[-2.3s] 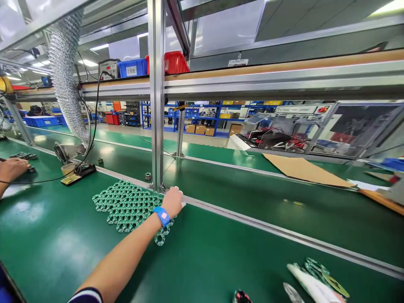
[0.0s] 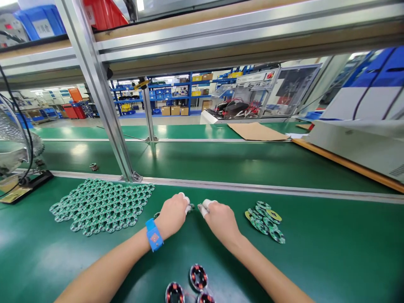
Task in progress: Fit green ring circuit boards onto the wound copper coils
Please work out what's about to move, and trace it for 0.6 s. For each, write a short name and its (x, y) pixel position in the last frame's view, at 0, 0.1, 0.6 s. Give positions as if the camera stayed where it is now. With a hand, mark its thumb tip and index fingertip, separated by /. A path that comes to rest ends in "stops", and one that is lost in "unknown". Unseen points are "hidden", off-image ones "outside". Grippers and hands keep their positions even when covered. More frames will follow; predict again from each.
right hand: (206, 205)/(207, 212) (214, 206)/(216, 212) (204, 199)/(203, 201)

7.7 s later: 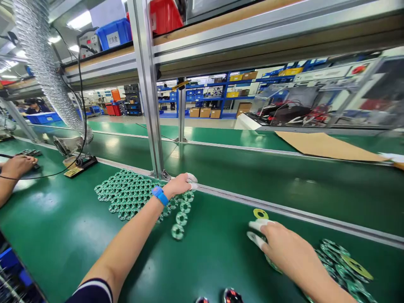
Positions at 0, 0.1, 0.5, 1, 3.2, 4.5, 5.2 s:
strip of green ring circuit boards: (183, 212) (194, 217) (195, 215) (231, 219) hidden hidden hidden
strip of green ring circuit boards: (167, 210) (167, 210) (167, 210) (167, 210) (167, 210) (251, 229) (283, 238)
left hand: (195, 187)/(197, 183) (198, 187)/(201, 183) (195, 185)/(198, 183) (222, 209)/(228, 208) (233, 223)/(236, 221) (212, 233)/(216, 221) (233, 228)/(235, 231)
right hand: (255, 233)/(250, 232) (246, 228)/(240, 227) (217, 226)/(210, 226) (238, 221)/(230, 219) unknown

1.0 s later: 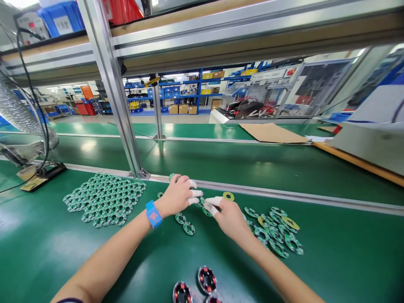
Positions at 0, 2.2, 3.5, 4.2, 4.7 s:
strip of green ring circuit boards: (184, 223) (184, 223) (202, 211) (211, 210) (211, 208)
left hand: (195, 198)/(200, 195) (205, 208)/(208, 205) (188, 220)/(192, 209) (205, 212)/(207, 215) (203, 207)/(207, 208)

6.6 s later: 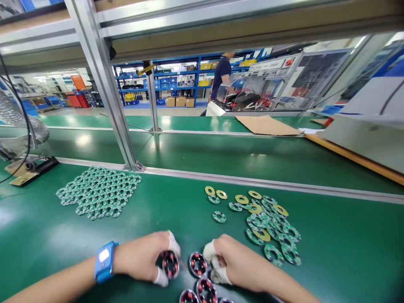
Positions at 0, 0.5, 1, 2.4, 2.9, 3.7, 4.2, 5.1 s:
wound copper coil: (169, 264) (192, 207) (193, 203) (187, 197) (189, 201) (189, 199) (189, 197) (191, 193)
green ring circuit board: (219, 216) (219, 216) (219, 216) (200, 194) (193, 201) (192, 198) (191, 196) (192, 194)
left hand: (168, 280)/(181, 262) (194, 222)/(200, 195) (192, 215)/(202, 198) (198, 207)/(192, 201) (197, 216)/(189, 207) (199, 215)/(189, 207) (198, 214)/(189, 207) (190, 208)/(194, 210)
right hand: (225, 273)/(219, 283) (204, 217)/(194, 201) (199, 220)/(195, 226) (200, 200)/(200, 192) (197, 208)/(194, 200) (198, 207)/(196, 199) (197, 207)/(195, 201) (201, 212)/(194, 198)

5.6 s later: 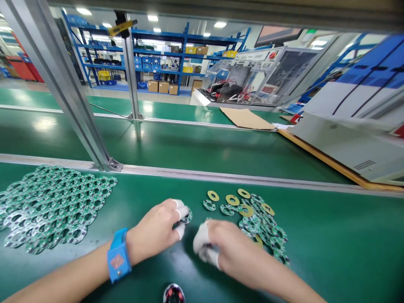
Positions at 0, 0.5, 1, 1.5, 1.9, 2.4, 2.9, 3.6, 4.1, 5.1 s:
wound copper coil: (186, 217) (151, 158) (125, 157) stops
wound copper coil: (174, 295) (185, 232) (180, 220) (180, 219) (181, 217) (178, 218) (178, 218) (183, 220) (169, 165) (141, 156)
wound copper coil: hidden hidden outside outside outside hidden hidden hidden hidden (178, 215)
green ring circuit board: (187, 215) (151, 156) (125, 155) stops
green ring circuit board: (209, 205) (209, 205) (209, 205) (207, 206) (195, 210) (181, 214) (180, 215) (183, 216) (169, 162) (141, 154)
left hand: (183, 229)/(188, 221) (155, 167)/(157, 153) (180, 231)/(190, 215) (168, 217)/(188, 202) (186, 232)/(179, 213) (186, 229)/(174, 217) (183, 227)/(174, 217) (181, 229)/(180, 233) (172, 176)/(172, 172) (178, 228)/(191, 213)
right hand: (205, 245)/(194, 251) (188, 250)/(175, 232) (191, 235)/(178, 236) (207, 206)/(209, 207) (197, 215)/(195, 201) (183, 221)/(177, 208) (186, 221)/(179, 207) (187, 221)/(179, 207) outside (187, 230)/(179, 229)

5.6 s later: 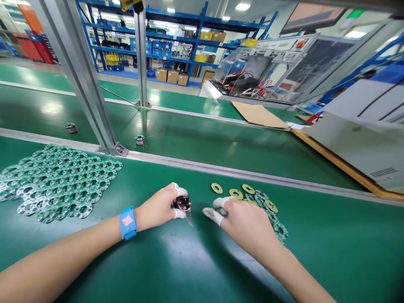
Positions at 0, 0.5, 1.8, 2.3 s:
green ring circuit board: hidden (197, 205) (185, 202) (185, 203)
left hand: (186, 215)/(189, 203) (189, 196)/(188, 203) (188, 214)/(177, 204) (185, 213)/(176, 206)
right hand: (206, 210)/(214, 218) (201, 212)/(191, 194) (190, 208)/(184, 194) (187, 209)/(178, 195)

